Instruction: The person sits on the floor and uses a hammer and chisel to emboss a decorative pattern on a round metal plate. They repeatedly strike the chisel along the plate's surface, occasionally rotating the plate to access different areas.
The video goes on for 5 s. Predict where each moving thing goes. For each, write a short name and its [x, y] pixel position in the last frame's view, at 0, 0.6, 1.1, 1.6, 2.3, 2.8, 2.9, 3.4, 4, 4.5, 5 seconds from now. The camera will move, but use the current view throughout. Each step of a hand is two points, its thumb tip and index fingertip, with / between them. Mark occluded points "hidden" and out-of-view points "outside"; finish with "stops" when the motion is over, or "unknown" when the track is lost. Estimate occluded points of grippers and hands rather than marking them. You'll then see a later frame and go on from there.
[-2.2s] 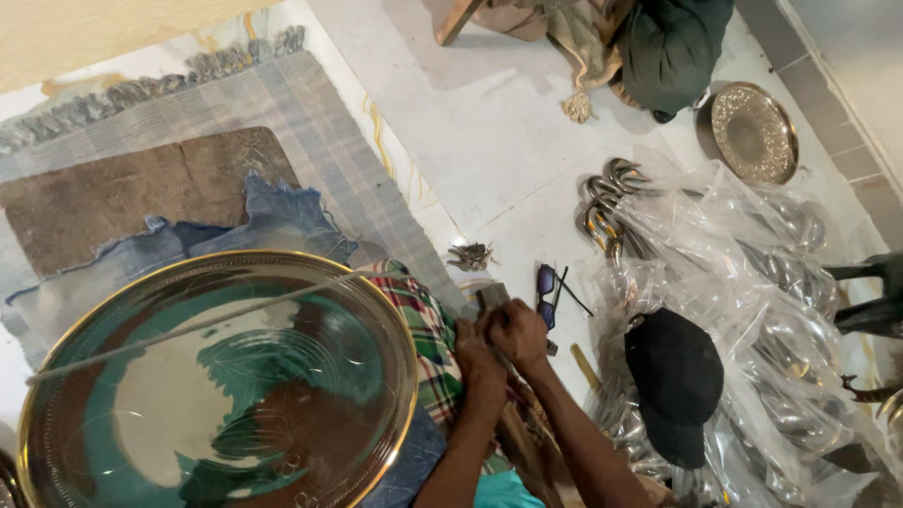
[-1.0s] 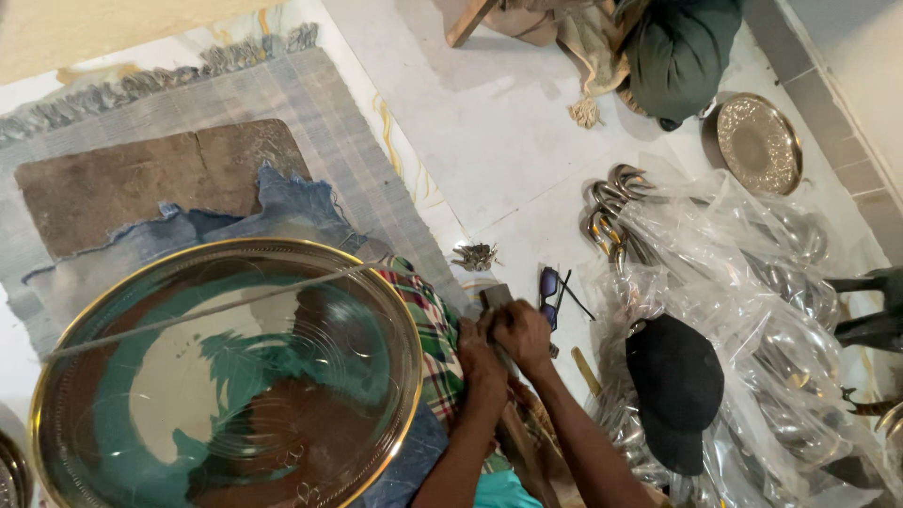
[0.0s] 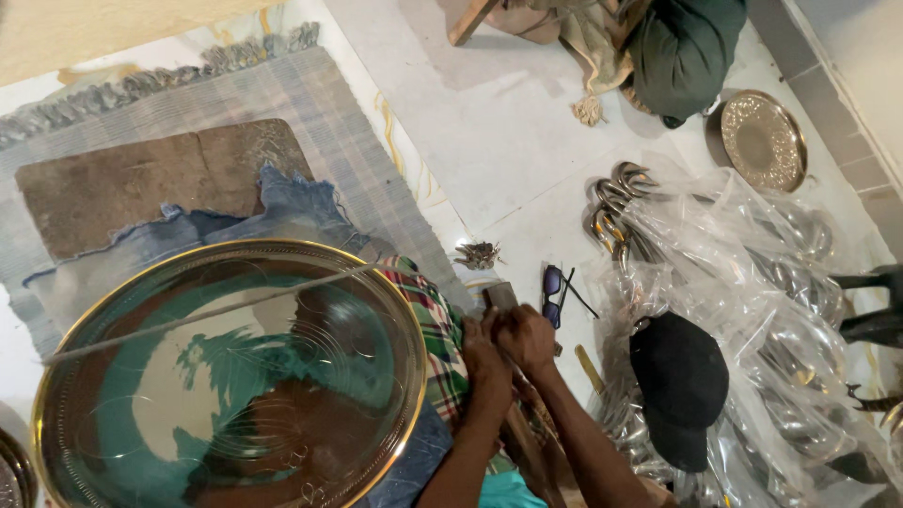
small metal chisel: [491, 305] [485, 304] [427, 385] outside outside outside outside [306, 461] [322, 451] [329, 446] [335, 434]
wooden stick mallet: [523, 442] [523, 442] [523, 442] [523, 442] hidden hidden hidden [555, 412] [475, 373] [299, 431] [416, 393]
large shiny gold-rimmed metal plate: [230, 388] [230, 388] [230, 388] [230, 388] [268, 389] [272, 382] stops
left hand: [496, 355]/[496, 320] [522, 342]/[501, 295] [510, 403]/[511, 405] outside/[319, 486] outside/[80, 502] outside [242, 504]/[223, 495] [310, 456]/[300, 433] [332, 470]/[308, 438] [344, 457]/[313, 438] [336, 453]/[336, 405]
right hand: [489, 299]/[500, 300] [472, 271]/[485, 267] [529, 350]/[522, 318] [444, 362]/[449, 315] [401, 389]/[403, 317] [452, 373]/[447, 354] [491, 365]/[489, 343] [538, 404]/[551, 358] [496, 414]/[472, 366] [421, 411]/[316, 368] [502, 395]/[422, 355]

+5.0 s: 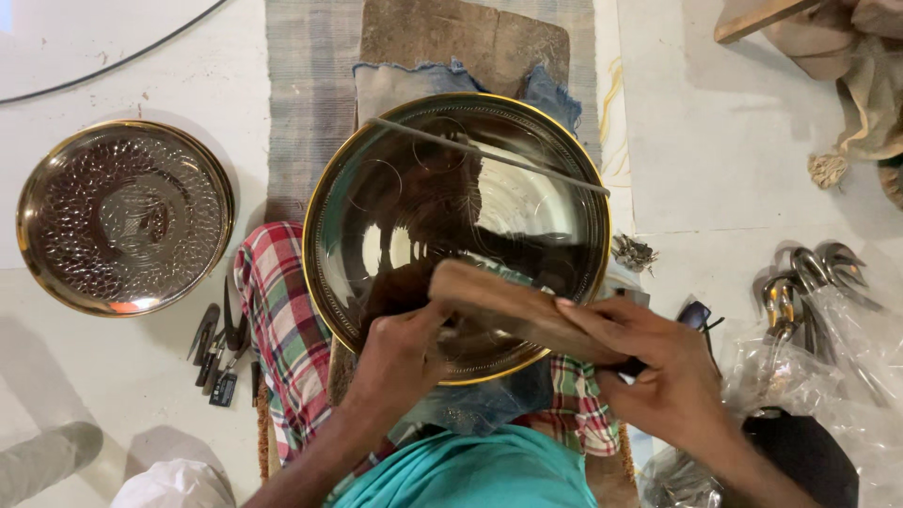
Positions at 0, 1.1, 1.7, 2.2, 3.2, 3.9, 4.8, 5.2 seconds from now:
small metal chisel: [443, 327] [486, 344] [426, 325] [485, 312] [492, 328] [447, 315] [417, 332] [420, 339]
wooden stick mallet: [557, 327] [593, 403] [592, 294] [570, 390] [588, 392] [568, 317] [523, 317] [506, 299]
left hand: [434, 343]/[456, 304] [452, 348]/[491, 337] [432, 340]/[422, 316] [449, 325]/[506, 300] [435, 334]/[503, 314] [421, 337]/[447, 304] [412, 342]/[414, 325] [412, 338]/[421, 328]
right hand: [614, 382]/[567, 302] [570, 435]/[602, 391] [593, 334]/[521, 264] [557, 432]/[587, 373] [567, 435]/[599, 382] [587, 377]/[569, 297] [555, 364]/[508, 285] [558, 348]/[469, 270]

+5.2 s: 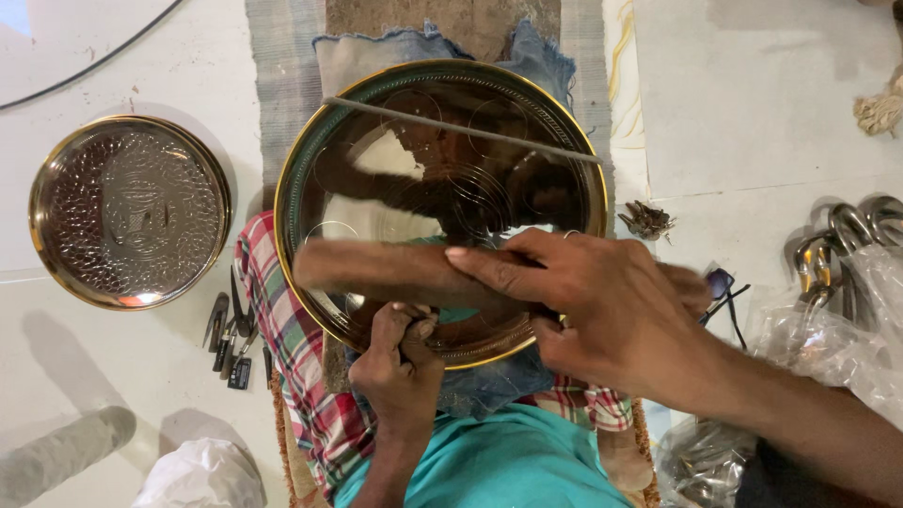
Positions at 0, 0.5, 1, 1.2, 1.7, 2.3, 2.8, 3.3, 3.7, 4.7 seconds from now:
small metal chisel: [419, 322] [419, 320] [431, 311] [448, 309] [475, 323] [476, 319] [478, 324] [469, 314] [429, 308] [415, 308]
wooden stick mallet: [501, 278] [475, 248] [501, 270] [543, 296] [579, 378] [573, 397] [578, 397] [573, 357] [557, 296] [538, 272]
left hand: [411, 321]/[419, 310] [416, 325]/[419, 313] [420, 332]/[432, 304] [427, 333]/[449, 302] [442, 332]/[499, 311] [438, 319]/[505, 304] [422, 326]/[496, 316] [427, 335]/[469, 306] [424, 334]/[435, 300] [422, 323]/[421, 301]
right hand: [555, 328]/[455, 252] [540, 301]/[475, 206] [563, 331]/[495, 245] [574, 351]/[541, 263] [569, 430]/[585, 366] [573, 441]/[595, 384] [573, 432]/[595, 387] [580, 404]/[590, 341] [592, 342]/[540, 263] [568, 315]/[484, 229]

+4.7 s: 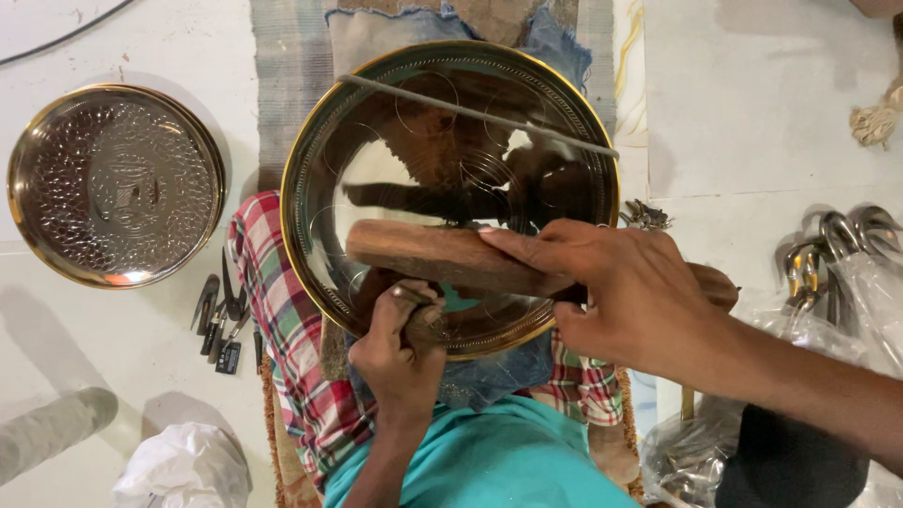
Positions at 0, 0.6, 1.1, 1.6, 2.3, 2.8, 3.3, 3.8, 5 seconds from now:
small metal chisel: [415, 298] [422, 322] [435, 294] [465, 288] [489, 312] [494, 310] [488, 300] [465, 284] [460, 282]
wooden stick mallet: [543, 265] [548, 268] [527, 232] [617, 265] [602, 396] [575, 376] [592, 364] [560, 326] [548, 315]
left hand: [421, 312]/[421, 290] [419, 318]/[428, 299] [432, 319]/[440, 292] [439, 315]/[465, 285] [455, 311]/[484, 312] [453, 302]/[500, 303] [441, 300]/[498, 288] [436, 301]/[479, 274] [431, 300]/[480, 261]
right hand: [571, 310]/[490, 220] [568, 320]/[473, 254] [600, 303]/[535, 215] [602, 334]/[613, 254] [577, 425]/[608, 375] [559, 427]/[593, 374] [564, 401]/[592, 351] [570, 383]/[580, 319] [567, 360]/[581, 306]

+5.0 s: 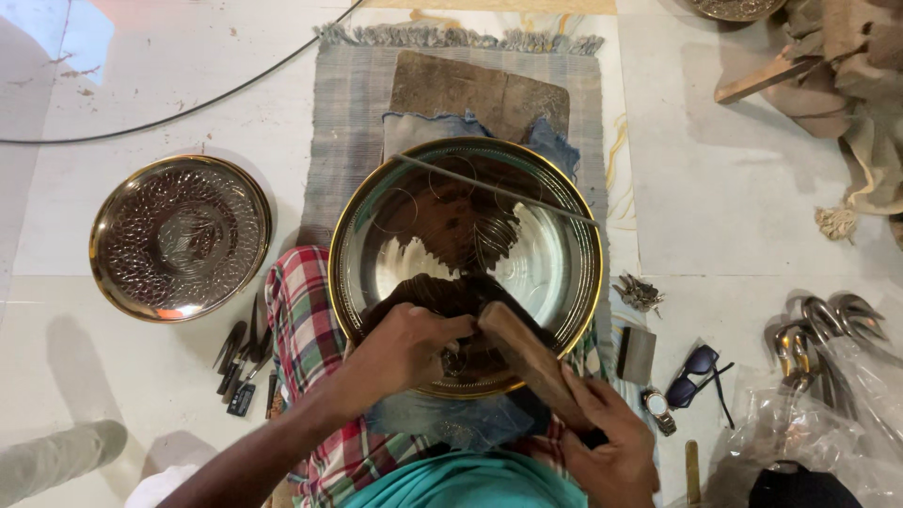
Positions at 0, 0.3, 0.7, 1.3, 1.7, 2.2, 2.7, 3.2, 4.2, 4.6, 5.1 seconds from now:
small metal chisel: [466, 336] [457, 327] [433, 339] [423, 345] [421, 364] [429, 345] [473, 322] [484, 327] [490, 353] [481, 329] [431, 338]
wooden stick mallet: [547, 377] [543, 344] [560, 317] [531, 292] [535, 301] [537, 300] [619, 412] [587, 402] [550, 439] [565, 392] [572, 336]
left hand: [438, 352]/[485, 318] [431, 358]/[456, 316] [428, 358]/[427, 309] [426, 359]/[418, 327] [424, 364]/[414, 332] [431, 365]/[427, 330] [443, 346]/[483, 314] [447, 340]/[491, 320] [449, 342]/[501, 350] [433, 340]/[484, 320] [424, 354]/[435, 315]
right hand: [565, 424]/[579, 369] [564, 382]/[563, 315] [575, 352]/[521, 268] [562, 331]/[477, 256] [544, 335]/[460, 293] [554, 343]/[473, 265] [586, 432]/[605, 389] [565, 443]/[602, 391] [548, 480]/[571, 427] [571, 447]/[582, 377] [591, 379]/[532, 302]

